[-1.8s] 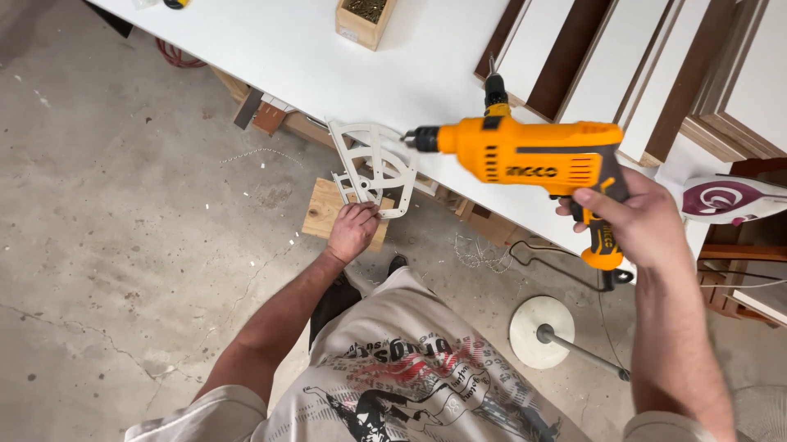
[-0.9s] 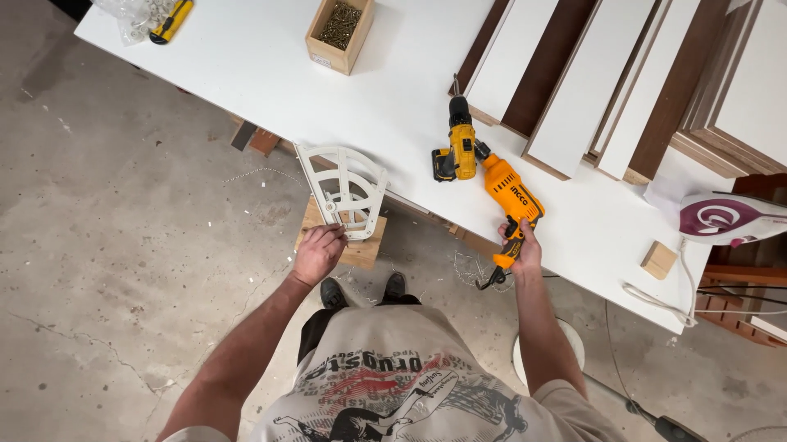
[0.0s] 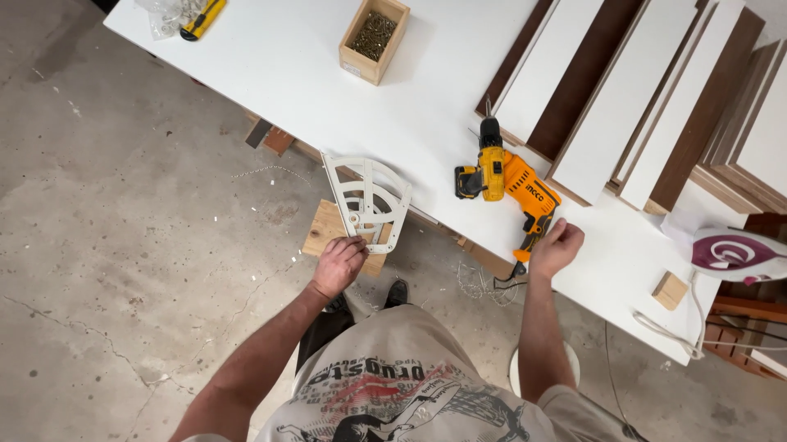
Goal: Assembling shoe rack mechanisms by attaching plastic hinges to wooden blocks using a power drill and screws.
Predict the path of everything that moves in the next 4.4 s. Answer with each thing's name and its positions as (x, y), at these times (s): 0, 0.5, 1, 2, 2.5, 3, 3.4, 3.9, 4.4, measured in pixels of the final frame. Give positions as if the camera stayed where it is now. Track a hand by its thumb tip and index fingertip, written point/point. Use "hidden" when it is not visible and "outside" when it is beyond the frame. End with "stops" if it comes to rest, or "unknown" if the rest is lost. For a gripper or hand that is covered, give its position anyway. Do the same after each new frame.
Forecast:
wooden box of screws: (374, 39) (374, 34) (390, 100) (386, 116) stops
right hand: (555, 218)/(558, 226) (365, 88)/(371, 54) (387, 116)/(388, 116) (389, 125)/(387, 123) (377, 185)/(372, 181) (375, 245)/(369, 244) (372, 249)/(366, 248) (366, 249)/(374, 247) (406, 223)/(413, 222)

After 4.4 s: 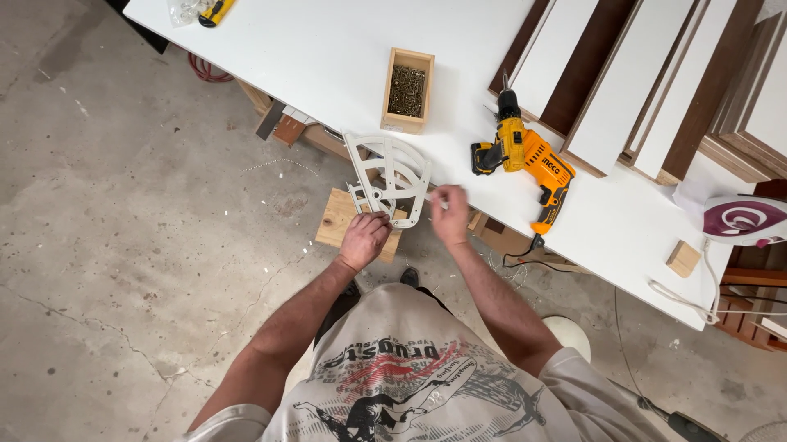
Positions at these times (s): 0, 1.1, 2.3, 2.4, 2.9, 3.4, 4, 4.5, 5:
yellow cordless drill: (507, 142) (447, 193) (415, 206) stops
right hand: (431, 193)/(437, 192) (437, 216)/(459, 206) (420, 224)/(434, 216) (420, 226)/(434, 218) (423, 220)/(436, 212) (424, 218)/(437, 212) (425, 215)/(436, 212) stops

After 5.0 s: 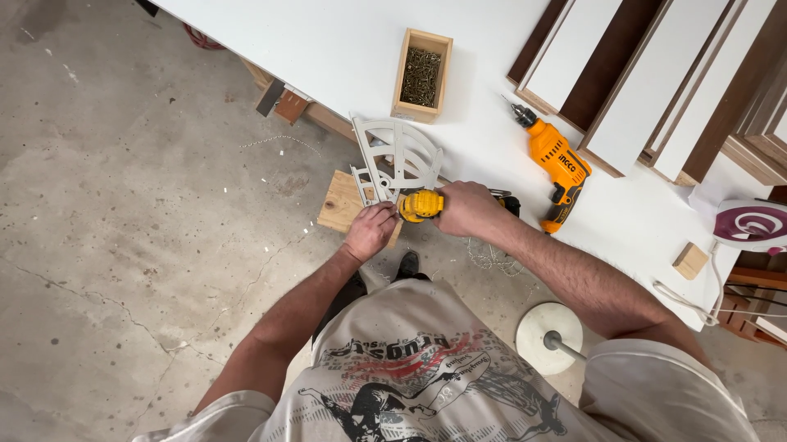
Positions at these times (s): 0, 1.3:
yellow cordless drill: (423, 206) (530, 162)
right hand: (435, 218)/(444, 214) (512, 166)/(519, 155)

